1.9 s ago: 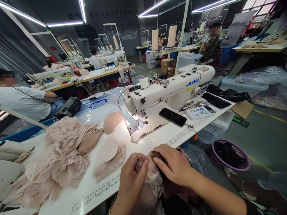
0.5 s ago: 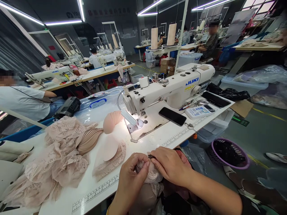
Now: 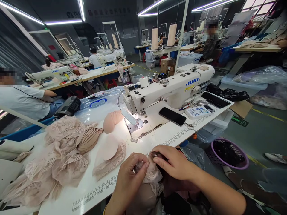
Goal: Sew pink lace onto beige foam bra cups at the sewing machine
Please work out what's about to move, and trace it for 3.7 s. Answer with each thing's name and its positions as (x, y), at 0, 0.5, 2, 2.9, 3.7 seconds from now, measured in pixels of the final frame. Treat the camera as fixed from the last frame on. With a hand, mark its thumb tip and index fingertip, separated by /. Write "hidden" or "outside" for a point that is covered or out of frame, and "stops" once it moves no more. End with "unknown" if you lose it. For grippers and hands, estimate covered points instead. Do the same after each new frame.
metal thread snips: (157, 155) (160, 157) (151, 155) (151, 157) (165, 154)
left hand: (148, 163)/(149, 165) (146, 161)/(147, 163) (147, 160)/(146, 159) (147, 160)/(147, 160) (142, 158)/(144, 161)
right hand: (154, 160)/(150, 156) (151, 156)/(152, 161) (154, 158)/(150, 154) (153, 160)/(149, 156) (155, 151)/(157, 158)

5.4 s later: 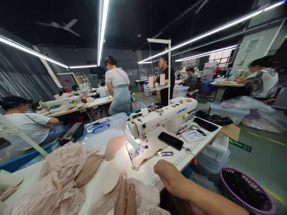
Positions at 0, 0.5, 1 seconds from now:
right hand: (158, 170)/(156, 176) (150, 197)/(153, 191) (155, 185)/(149, 172)

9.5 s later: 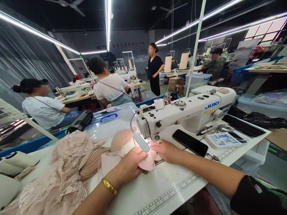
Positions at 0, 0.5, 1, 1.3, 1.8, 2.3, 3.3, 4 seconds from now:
pink lace piece with foam bra cup: (146, 158) (151, 163) (147, 156) (148, 157) (151, 153) (150, 154) (153, 156) (152, 158)
left hand: (140, 164)/(148, 161) (139, 178)/(148, 176) (142, 164)/(148, 158) (142, 165)/(150, 161) (141, 162)/(149, 158) (142, 163)/(147, 159) (141, 161)/(151, 159) (142, 162)/(150, 162)
right hand: (159, 151)/(152, 153) (160, 156)/(155, 158) (159, 149)/(153, 150) (159, 150)/(151, 150) (159, 148)/(152, 147) (158, 149)/(155, 150) (159, 151)/(155, 155) (153, 150)/(155, 153)

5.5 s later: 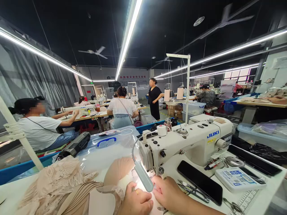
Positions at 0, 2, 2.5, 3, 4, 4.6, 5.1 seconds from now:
pink lace piece with foam bra cup: (152, 200) (158, 201) (157, 195) (157, 194) (157, 193) (155, 191) (156, 195)
right hand: (157, 190)/(155, 189) (163, 184)/(166, 191) (165, 189)/(156, 188) (165, 187)/(157, 186) (165, 181)/(160, 183) (170, 198)/(170, 206) (167, 194)/(167, 201)

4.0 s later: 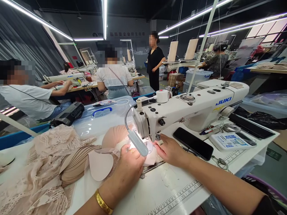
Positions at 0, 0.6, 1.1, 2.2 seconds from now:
pink lace piece with foam bra cup: (149, 154) (147, 153) (148, 155) (123, 202)
left hand: (137, 161)/(147, 160) (146, 167)/(153, 169) (142, 158)/(146, 161) (120, 183)/(124, 179)
right hand: (158, 145)/(153, 147) (161, 157)/(161, 163) (159, 154)/(158, 159) (156, 153)/(158, 159)

